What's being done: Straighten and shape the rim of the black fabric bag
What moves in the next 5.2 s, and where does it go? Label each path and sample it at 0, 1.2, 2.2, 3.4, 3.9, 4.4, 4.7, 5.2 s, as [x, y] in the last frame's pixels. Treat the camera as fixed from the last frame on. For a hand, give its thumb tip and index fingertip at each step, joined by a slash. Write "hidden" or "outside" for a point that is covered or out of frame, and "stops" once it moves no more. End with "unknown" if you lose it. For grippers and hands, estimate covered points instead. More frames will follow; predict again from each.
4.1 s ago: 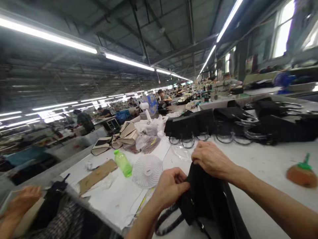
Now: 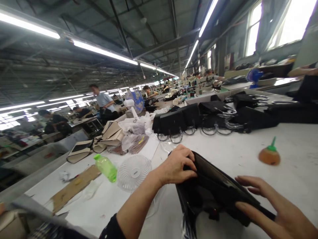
black fabric bag with handles: [211, 189] [212, 174] [209, 170] [208, 169] [209, 173] [213, 173] stops
left hand: [200, 179]/[198, 174] [201, 146]/[199, 148] [199, 144]/[196, 147] [186, 144]/[187, 146] [182, 150]/[183, 141] [180, 152]/[178, 148] [180, 148]/[180, 148] [181, 148]/[180, 148]
right hand: [241, 196]/[241, 179] [236, 155]/[238, 158] [216, 145]/[216, 149] [204, 143]/[206, 146] [196, 147]/[199, 147] [199, 145]/[200, 146] [197, 144]/[199, 146] [193, 145]/[194, 145]

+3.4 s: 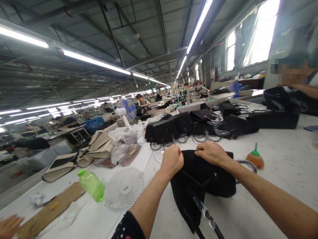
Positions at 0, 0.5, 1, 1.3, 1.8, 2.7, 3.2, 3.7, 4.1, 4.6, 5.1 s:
black fabric bag with handles: [201, 178] [202, 182] [206, 182] [207, 181] [207, 182] [207, 183] [207, 182] [207, 184] [206, 183] [195, 183] [198, 185]
left hand: [179, 153]/[181, 155] [176, 160]/[176, 150] [173, 162]/[172, 157] [173, 158]/[173, 158] [174, 157]/[173, 158] [178, 156]/[177, 157] [175, 159]/[176, 157] [173, 162]/[172, 161] [175, 162]/[172, 159] [170, 157]/[174, 157] [170, 157]/[172, 158]
right hand: [196, 151]/[199, 154] [189, 156]/[192, 156] [192, 153]/[192, 155] [190, 153]/[191, 154] [186, 154]/[186, 154] [181, 154]/[184, 153] [180, 154]/[182, 154] [179, 158]/[179, 157] [177, 154]/[183, 154] [180, 151]/[187, 153] [178, 148]/[184, 151]

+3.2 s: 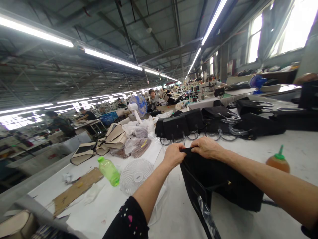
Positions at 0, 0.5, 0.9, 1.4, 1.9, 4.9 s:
black fabric bag with handles: [219, 181] [218, 182] [218, 182] [206, 180] [209, 182] hidden
right hand: [191, 150]/[193, 150] [189, 154]/[190, 153] [188, 150]/[193, 150] [192, 147]/[199, 149] [189, 144]/[195, 147] [236, 153]/[234, 150]

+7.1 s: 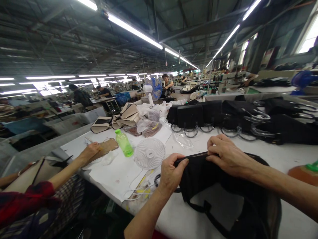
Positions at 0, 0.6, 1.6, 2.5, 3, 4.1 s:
black fabric bag with handles: [230, 189] [224, 189] [225, 188] [216, 182] [226, 186] [224, 172]
left hand: [186, 160]/[186, 161] [193, 159]/[193, 162] [209, 154]/[203, 159] [222, 152]/[216, 156] [221, 152]/[214, 158] [202, 151]/[199, 145]
right hand: [207, 156]/[211, 160] [207, 155]/[212, 160] [219, 151]/[223, 156] [229, 148]/[233, 153] [233, 151]/[240, 156] [257, 168]/[255, 155]

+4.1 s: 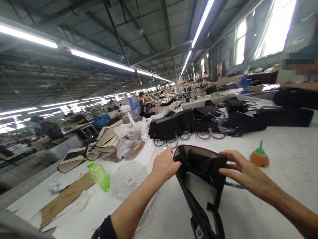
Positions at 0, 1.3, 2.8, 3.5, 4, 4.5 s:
black fabric bag with handles: [200, 179] [202, 174] [201, 175] [201, 174] stops
left hand: [178, 164]/[176, 158] [195, 155]/[190, 156] [191, 144]/[189, 147] [191, 143]/[188, 146] [192, 143]/[188, 145] [188, 144]/[188, 146]
right hand: [220, 168]/[220, 155] [216, 153]/[216, 151] [211, 149]/[211, 149] [209, 148]/[210, 150] [204, 145]/[206, 147] [202, 145]/[204, 147]

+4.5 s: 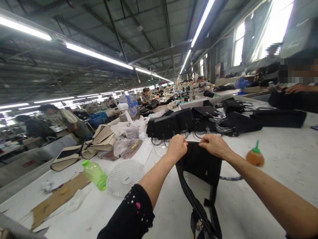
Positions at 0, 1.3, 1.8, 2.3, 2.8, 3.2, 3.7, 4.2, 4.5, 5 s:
black fabric bag with handles: [199, 171] [203, 177] [198, 153] [196, 163] [198, 176] [200, 176] [198, 176] [198, 176] [197, 175] [195, 175]
left hand: [186, 143]/[186, 145] [188, 151]/[186, 148] unknown
right hand: [199, 144]/[202, 146] [203, 147]/[204, 149] [197, 148]/[196, 145] [197, 148]/[198, 147] [199, 147]/[202, 150] [198, 147]/[201, 150] [191, 147]/[194, 148] [189, 145]/[192, 146] [187, 145]/[189, 145] [183, 145]/[186, 145]

